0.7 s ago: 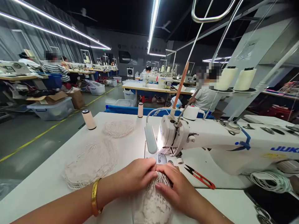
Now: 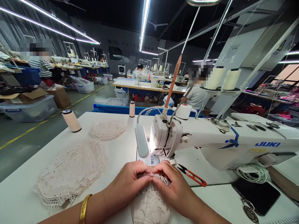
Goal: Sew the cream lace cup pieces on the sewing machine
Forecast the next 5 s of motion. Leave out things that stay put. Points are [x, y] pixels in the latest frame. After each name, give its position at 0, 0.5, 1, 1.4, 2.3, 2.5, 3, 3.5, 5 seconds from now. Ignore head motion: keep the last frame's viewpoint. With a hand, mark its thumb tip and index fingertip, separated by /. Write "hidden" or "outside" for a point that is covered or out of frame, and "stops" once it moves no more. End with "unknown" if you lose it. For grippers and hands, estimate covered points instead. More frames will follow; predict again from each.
cream lace cup piece: [151, 200] [152, 203] [160, 222] [153, 201] [156, 193] [156, 194] [156, 190] [156, 169] [155, 167]
left hand: [154, 177]/[156, 180] [148, 174]/[151, 182] [158, 212]/[152, 216] [145, 171]/[146, 177] [148, 173]/[150, 176] [148, 173]/[152, 175] [151, 188]/[150, 178] [146, 170]/[147, 173] [153, 181]/[153, 190]
right hand: [154, 176]/[153, 176] [161, 177]/[159, 184] unknown

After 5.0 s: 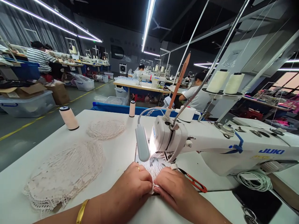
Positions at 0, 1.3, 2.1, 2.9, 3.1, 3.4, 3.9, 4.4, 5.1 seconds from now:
cream lace cup piece: [155, 170] [154, 170] [155, 167] [151, 164] [149, 166] [144, 178] [152, 190] [152, 183] [153, 171]
left hand: [151, 185]/[152, 195] [147, 182]/[147, 192] [145, 177]/[148, 182] [146, 166]/[146, 170] [148, 174]/[140, 176] [146, 169]/[145, 178] [146, 184]/[145, 189] [147, 174]/[145, 181] [145, 184]/[144, 195]
right hand: [155, 185]/[163, 194] [164, 184]/[155, 190] [165, 180]/[153, 180] [163, 173]/[153, 168] [162, 177]/[150, 171] [162, 182]/[150, 183] [164, 183]/[157, 190] [164, 178]/[155, 183] [165, 185]/[153, 189]

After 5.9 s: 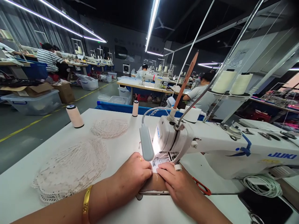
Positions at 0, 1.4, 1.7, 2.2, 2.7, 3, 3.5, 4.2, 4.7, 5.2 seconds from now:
cream lace cup piece: [156, 165] [132, 197] [143, 202] [150, 201] [150, 202] [153, 206] [162, 207] [159, 197] [160, 192] [162, 189]
left hand: [145, 175]/[148, 180] [139, 165]/[137, 167] [145, 168]/[143, 176] [149, 172]/[159, 171] [149, 171]/[153, 177] [153, 175]/[157, 183] [150, 183]/[147, 186] [150, 174]/[150, 182] [150, 172]/[151, 179] [151, 170]/[151, 177]
right hand: [170, 177]/[157, 174] [145, 221]/[140, 220] [155, 190]/[155, 182] [159, 180]/[161, 188] [159, 181]/[157, 179] [165, 184]/[161, 185] [162, 178]/[163, 182] [161, 177]/[155, 181] [163, 172]/[154, 169] [164, 170]/[155, 169]

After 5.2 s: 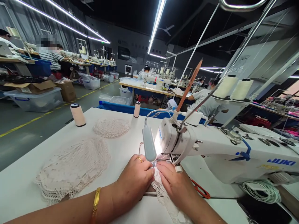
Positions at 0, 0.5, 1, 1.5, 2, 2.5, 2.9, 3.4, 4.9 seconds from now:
cream lace cup piece: [162, 190] [163, 179] [164, 177] [158, 171] [158, 169] [158, 167] [156, 169] [152, 165] [143, 164]
left hand: [152, 171]/[151, 178] [148, 173]/[153, 175] [153, 166]/[152, 174] [149, 178]/[150, 186] [149, 173]/[149, 179] [149, 175]/[151, 180] [150, 166]/[148, 174] [147, 160]/[148, 158] [147, 185]/[147, 192]
right hand: [164, 171]/[156, 170] [163, 171]/[159, 176] [163, 168]/[161, 175] [156, 189]/[158, 193] [158, 183]/[157, 185] [159, 182]/[156, 183] [160, 177]/[154, 172] [162, 178]/[155, 168] [165, 181]/[156, 185]

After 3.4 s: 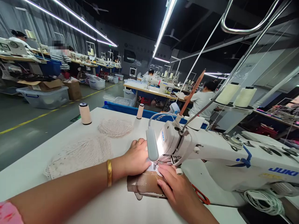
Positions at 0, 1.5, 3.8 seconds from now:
cream lace cup piece: [153, 166] [145, 165] hidden
left hand: [148, 161]/[150, 159] [148, 185]/[148, 192] unknown
right hand: [162, 179]/[156, 169] [165, 183]/[157, 185] [160, 177]/[154, 168]

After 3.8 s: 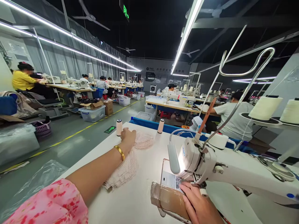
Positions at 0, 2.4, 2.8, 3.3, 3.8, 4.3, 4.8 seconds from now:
cream lace cup piece: [124, 171] [117, 181] [173, 211] [178, 212] [180, 213] [177, 217] [179, 212]
right hand: [185, 197]/[177, 185] [178, 210]/[171, 193] [179, 214]/[169, 200] [182, 196]/[181, 195] [184, 194]/[184, 201] [183, 192]/[184, 201] [186, 194]/[183, 196]

